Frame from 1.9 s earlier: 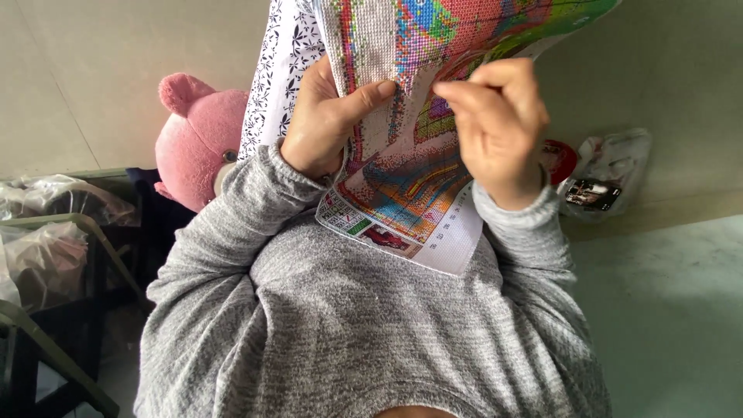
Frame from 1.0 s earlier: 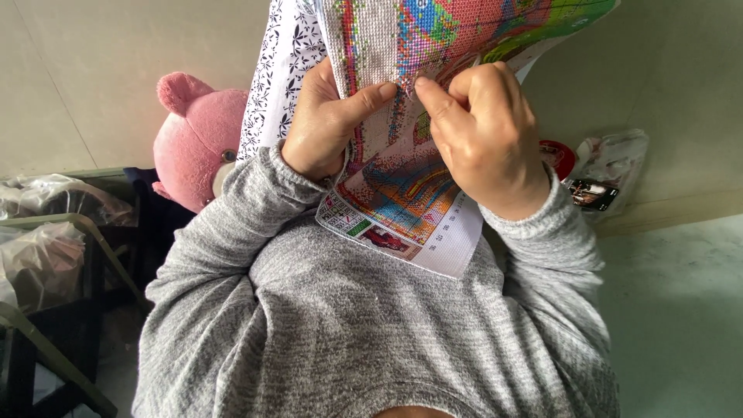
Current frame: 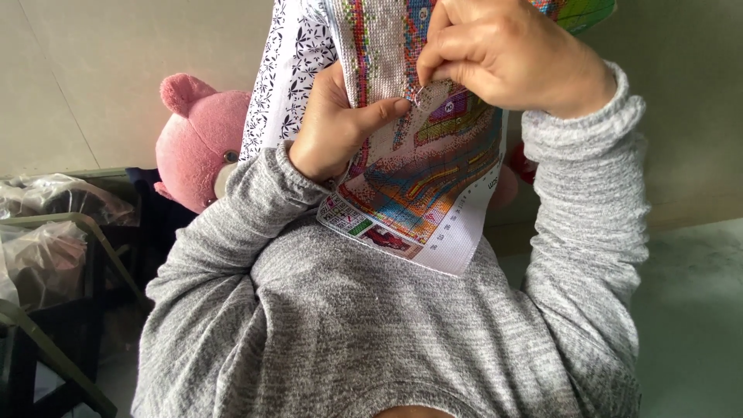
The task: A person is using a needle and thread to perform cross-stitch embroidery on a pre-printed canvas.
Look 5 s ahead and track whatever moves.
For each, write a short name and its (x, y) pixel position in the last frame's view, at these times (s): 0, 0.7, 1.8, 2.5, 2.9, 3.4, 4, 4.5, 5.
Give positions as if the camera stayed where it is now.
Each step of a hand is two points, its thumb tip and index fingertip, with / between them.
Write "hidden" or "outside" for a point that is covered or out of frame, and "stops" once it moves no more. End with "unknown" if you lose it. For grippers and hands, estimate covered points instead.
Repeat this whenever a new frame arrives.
right hand: (427, 68)/(424, 77) (430, 69)/(426, 80) (445, 50)/(433, 68) (448, 56)/(434, 74) (457, 64)/(448, 83) (452, 59)/(458, 95) (453, 64)/(459, 99) (435, 66)/(425, 77) (425, 65)/(423, 81)

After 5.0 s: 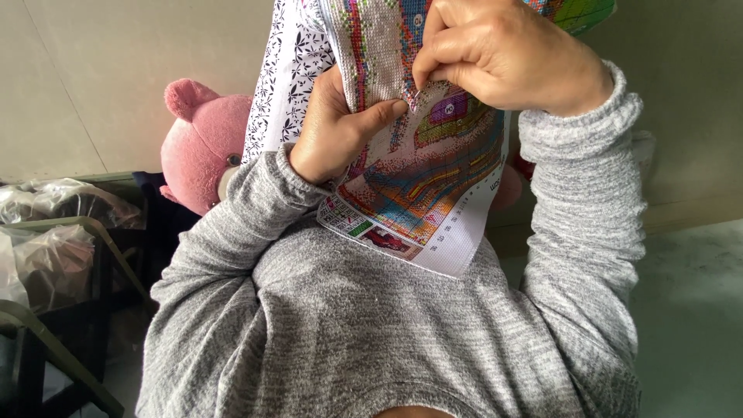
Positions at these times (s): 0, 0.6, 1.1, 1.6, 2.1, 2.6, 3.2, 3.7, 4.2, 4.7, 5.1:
printed cross-stitch canvas: (432, 118) (425, 66) (425, 118) (421, 119) (418, 120) (415, 119) (422, 117) (408, 123) (426, 115) stops
needle with white thread: (416, 96) (401, 90) (610, 223) (495, 78) (405, 91) (407, 95) (407, 93) (400, 86) (496, 183) (553, 293) (437, 200)
left hand: (409, 104)/(395, 96) (397, 93)/(393, 75) (394, 85)/(385, 62) (384, 101)/(373, 66) (388, 96)/(387, 72) (391, 98)/(387, 76) (395, 92)/(392, 80) (398, 94)/(393, 83) (391, 90)/(383, 69) (392, 91)/(381, 70) (381, 89)/(374, 65)
right hand: (422, 68)/(420, 84) (398, 125)/(395, 126) outside/(652, 271) (552, 98)/(533, 100) (427, 97)/(416, 83) (425, 97)/(416, 90) (422, 84)/(416, 87) (408, 93)/(407, 88) (524, 208)/(513, 200) (652, 330)/(649, 329) (491, 170)/(494, 179)

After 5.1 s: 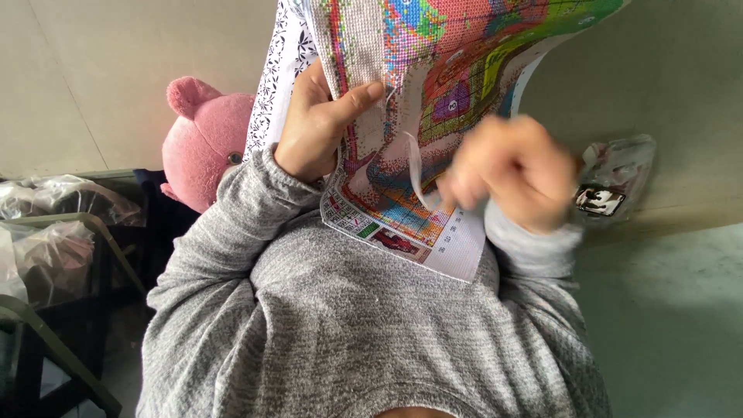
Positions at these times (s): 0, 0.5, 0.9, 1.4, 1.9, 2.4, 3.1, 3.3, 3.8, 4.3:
needle with white thread: (437, 200) (405, 91) (404, 90) (406, 90) (407, 87) (402, 89) (657, 125) (714, 93) (443, 93) (402, 95)
left hand: (382, 87)/(375, 63) (381, 88)/(381, 67) (381, 89)/(381, 70) (387, 90)/(384, 67) (389, 87)/(381, 65) (394, 93)/(387, 75) (382, 83)/(385, 58) (384, 85)/(387, 63) (383, 103)/(375, 69) (384, 105)/(380, 69)
right hand: (491, 170)/(494, 180) (431, 93)/(416, 83) (435, 99)/(416, 86) (425, 77)/(421, 82) (427, 72)/(420, 81) (406, 91)/(411, 84) (716, 140)/(709, 131) outside (465, 89)/(459, 88) (426, 98)/(411, 88)

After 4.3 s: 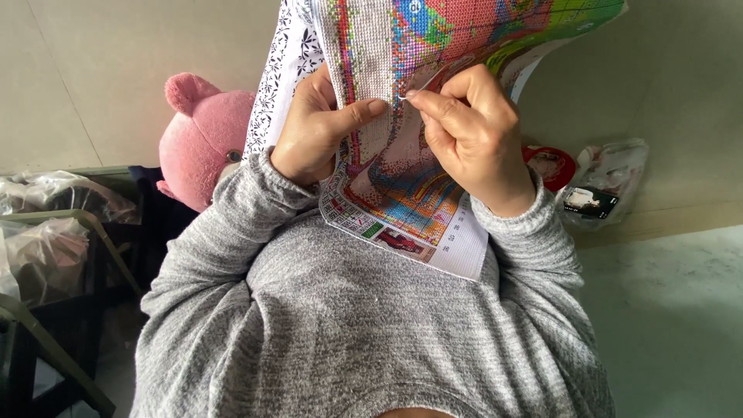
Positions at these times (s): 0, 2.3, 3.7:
printed cross-stitch canvas: (418, 121) (430, 114) (401, 130)
needle with white thread: (404, 98) (541, 250) (386, 99)
left hand: (387, 107)/(383, 71) (382, 89)/(371, 60) (377, 95)/(370, 70)
right hand: (428, 101)/(413, 91) (654, 309)/(585, 292) (396, 94)/(403, 93)

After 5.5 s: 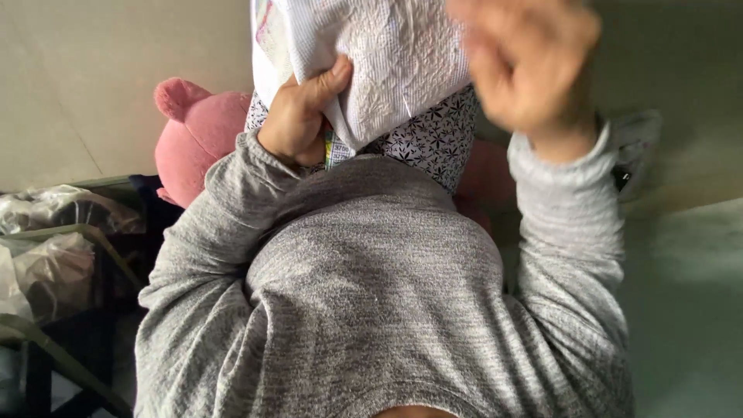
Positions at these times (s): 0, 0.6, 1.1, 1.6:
printed cross-stitch canvas: (377, 58) (397, 57) stops
needle with white thread: hidden (503, 106) (710, 65) hidden
right hand: (477, 27)/(449, 11) (532, 109)/(530, 100) outside/(729, 108) unknown

